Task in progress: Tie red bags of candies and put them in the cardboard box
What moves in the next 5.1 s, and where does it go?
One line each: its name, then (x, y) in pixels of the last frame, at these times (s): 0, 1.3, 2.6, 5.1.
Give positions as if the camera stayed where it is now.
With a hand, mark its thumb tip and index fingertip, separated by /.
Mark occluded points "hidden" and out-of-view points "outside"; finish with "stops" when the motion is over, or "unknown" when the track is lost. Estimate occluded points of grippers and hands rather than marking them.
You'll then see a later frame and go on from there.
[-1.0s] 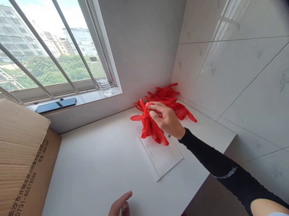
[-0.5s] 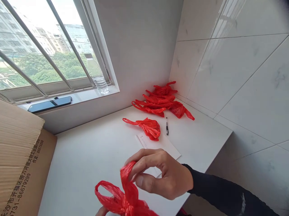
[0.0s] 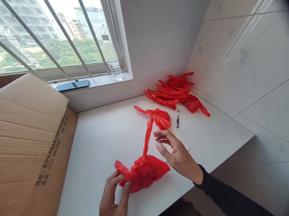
red plastic bag of candies: (144, 172) (138, 176) (133, 186) (129, 183)
left hand: (128, 184)/(127, 180) (131, 180)/(134, 174) (116, 190)/(114, 187) (104, 184)/(112, 183)
right hand: (156, 147)/(152, 138) (150, 167)/(146, 168) (152, 162)/(152, 162) (151, 171)/(145, 172)

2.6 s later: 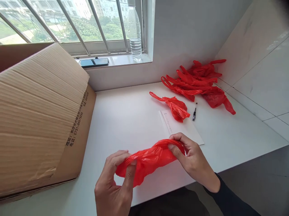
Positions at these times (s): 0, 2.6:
red plastic bag of candies: (149, 161) (143, 158)
left hand: (134, 160)/(131, 157) (122, 153)/(127, 154)
right hand: (170, 143)/(168, 144) (164, 152)/(158, 152)

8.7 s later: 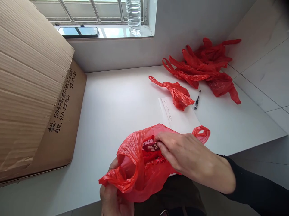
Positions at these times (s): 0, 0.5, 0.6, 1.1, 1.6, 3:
right hand: (164, 145)/(164, 151) (175, 141)/(172, 146) (180, 144)/(171, 148) (176, 153)/(165, 151) (162, 157)/(158, 145) (179, 151)/(174, 158)

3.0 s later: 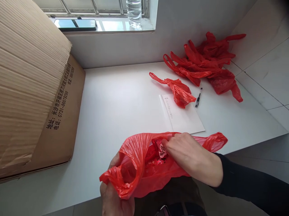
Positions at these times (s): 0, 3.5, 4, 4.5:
red plastic bag of candies: (149, 164) (155, 167) stops
left hand: (117, 164)/(125, 153) (122, 161)/(122, 149) (120, 165)/(120, 148) (118, 163)/(119, 149)
right hand: (179, 149)/(174, 155) (180, 147)/(185, 158) unknown

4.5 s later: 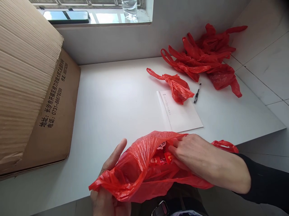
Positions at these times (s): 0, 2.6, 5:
red plastic bag of candies: (151, 166) (132, 65) (134, 106)
left hand: (112, 161)/(114, 147) (18, 60)/(65, 71) unknown
right hand: (182, 152)/(182, 160) (201, 70)/(200, 70) (125, 98)/(122, 99)

